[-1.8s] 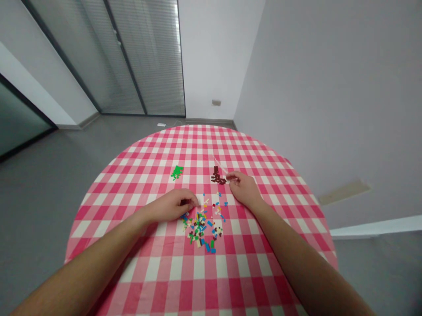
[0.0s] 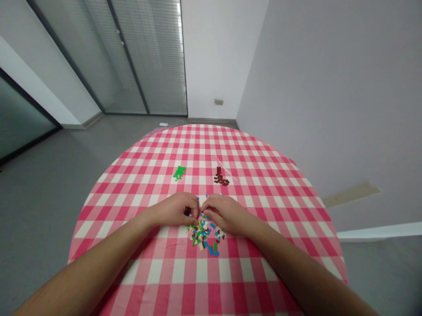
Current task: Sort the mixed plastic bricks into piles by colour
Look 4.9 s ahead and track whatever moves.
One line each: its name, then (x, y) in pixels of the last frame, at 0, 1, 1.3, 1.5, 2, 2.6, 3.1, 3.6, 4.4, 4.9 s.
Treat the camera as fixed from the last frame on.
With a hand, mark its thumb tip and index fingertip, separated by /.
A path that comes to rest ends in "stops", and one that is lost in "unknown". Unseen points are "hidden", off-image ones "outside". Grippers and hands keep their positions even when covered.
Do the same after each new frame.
small brown brick: (200, 211) (233, 179) (233, 179) (231, 181) (229, 179) hidden hidden hidden hidden hidden
small brown brick: hidden hidden hidden hidden hidden hidden (195, 230) (223, 181) (231, 185) (230, 184)
left hand: (198, 222)/(195, 222) (198, 222)/(193, 223) (198, 223)/(193, 223) (198, 223)/(193, 223) (198, 223)/(193, 223) (190, 218)/(196, 222) (187, 217)/(195, 218) (184, 209)/(192, 211) (181, 215)/(192, 215) (184, 213)/(193, 212)
right hand: (206, 212)/(203, 215) (236, 179)/(233, 175) (237, 180)/(232, 174) (235, 180)/(229, 174) (231, 178)/(227, 175) (206, 216)/(204, 218) (199, 229)/(200, 233) (225, 182)/(222, 183) (234, 184)/(233, 190) (232, 184)/(231, 187)

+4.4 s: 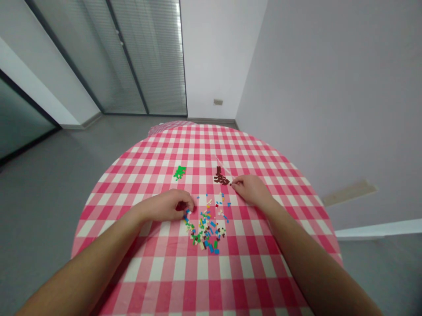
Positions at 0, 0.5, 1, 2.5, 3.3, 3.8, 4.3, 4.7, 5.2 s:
small brown brick: hidden hidden (219, 219) (227, 188) stops
right hand: (234, 183)/(233, 189) (232, 183)/(231, 186) (224, 218)/(221, 223) (231, 189)/(227, 190) (232, 189)/(229, 189) (231, 188)/(227, 190) (233, 187)/(230, 189) (234, 188)/(229, 189) (231, 186)/(233, 187)

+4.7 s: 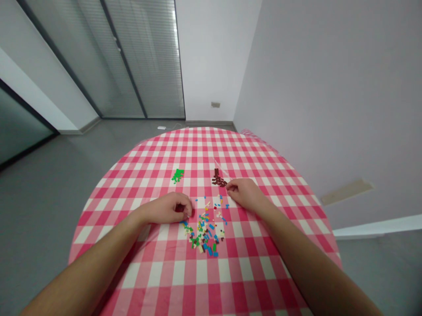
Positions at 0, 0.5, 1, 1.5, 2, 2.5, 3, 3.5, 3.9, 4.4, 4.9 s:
small brown brick: (222, 230) (222, 230) (222, 230) (222, 230) (220, 232) (226, 188) (230, 189) (228, 188) (228, 188) (226, 187) hidden
right hand: (231, 190)/(227, 191) (229, 187)/(231, 189) (225, 202)/(222, 206) (227, 225)/(220, 232) (227, 226)/(222, 236) (230, 190)/(225, 192) (233, 191)/(229, 192) (230, 188)/(229, 191) (230, 187)/(230, 190) (229, 187)/(230, 190) (228, 236)/(221, 246)

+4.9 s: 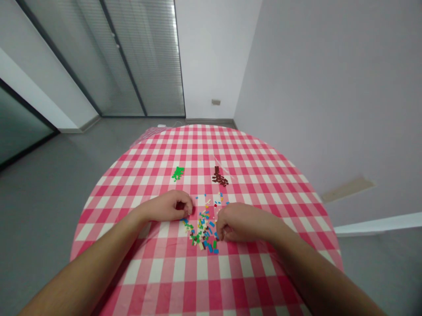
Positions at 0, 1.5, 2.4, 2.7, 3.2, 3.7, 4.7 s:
small brown brick: (221, 238) (232, 175) (229, 184) (227, 183) (227, 183) hidden hidden
small brown brick: hidden hidden hidden hidden hidden (216, 216) (208, 196)
left hand: (184, 216)/(188, 217) (184, 216)/(188, 217) (184, 216)/(188, 217) (184, 215)/(187, 217) (184, 215)/(188, 217) (184, 215)/(187, 218) (194, 207)/(197, 207)
right hand: (228, 233)/(221, 243) (232, 178)/(231, 177) (234, 185)/(229, 185) (230, 184)/(227, 184) (229, 184)/(228, 185) (223, 213)/(217, 218) (208, 197)/(208, 199)

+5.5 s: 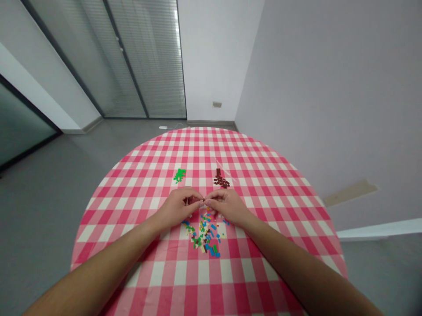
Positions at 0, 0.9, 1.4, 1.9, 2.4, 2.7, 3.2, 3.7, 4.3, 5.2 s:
small brown brick: (204, 201) (227, 179) (231, 182) hidden hidden hidden hidden hidden hidden hidden
small brown brick: hidden hidden hidden hidden (208, 232) (209, 231) (207, 217) (231, 184) stops
left hand: (203, 202)/(203, 203) (202, 202)/(204, 203) (197, 201)/(200, 201) (192, 203)/(196, 205) (193, 213)/(191, 217) stops
right hand: (204, 202)/(204, 205) (228, 179)/(227, 183) (232, 179)/(231, 184) (223, 191)/(219, 192) (213, 233)/(210, 235) (214, 231)/(210, 233) (213, 215)/(208, 220) (234, 185)/(231, 188) (235, 184)/(234, 192) (236, 183)/(231, 186)

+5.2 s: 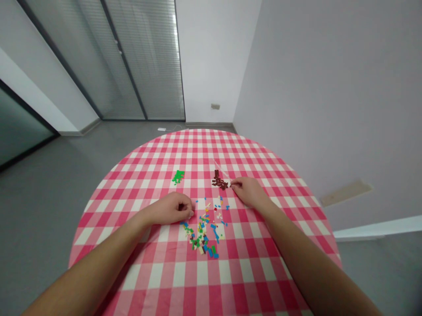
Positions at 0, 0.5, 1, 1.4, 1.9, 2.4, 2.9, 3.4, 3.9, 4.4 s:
small brown brick: hidden hidden (192, 237) (193, 237) (193, 242) (199, 209) (199, 210) (227, 185) stops
left hand: (191, 215)/(188, 219) (191, 217)/(188, 220) (194, 238)/(197, 240) (188, 233)/(197, 245) (195, 238)/(191, 247) (198, 209)/(199, 214) (200, 208)/(199, 212) (199, 209)/(200, 212) (197, 231)/(198, 233) (204, 234)/(211, 238)
right hand: (234, 184)/(230, 187) (229, 185)/(225, 187) (208, 217)/(207, 224) (210, 214)/(210, 221) (212, 212)/(213, 221) (207, 208)/(205, 209) (201, 212)/(200, 212) (230, 185)/(228, 187) (231, 188)/(229, 193) (228, 186)/(227, 188)

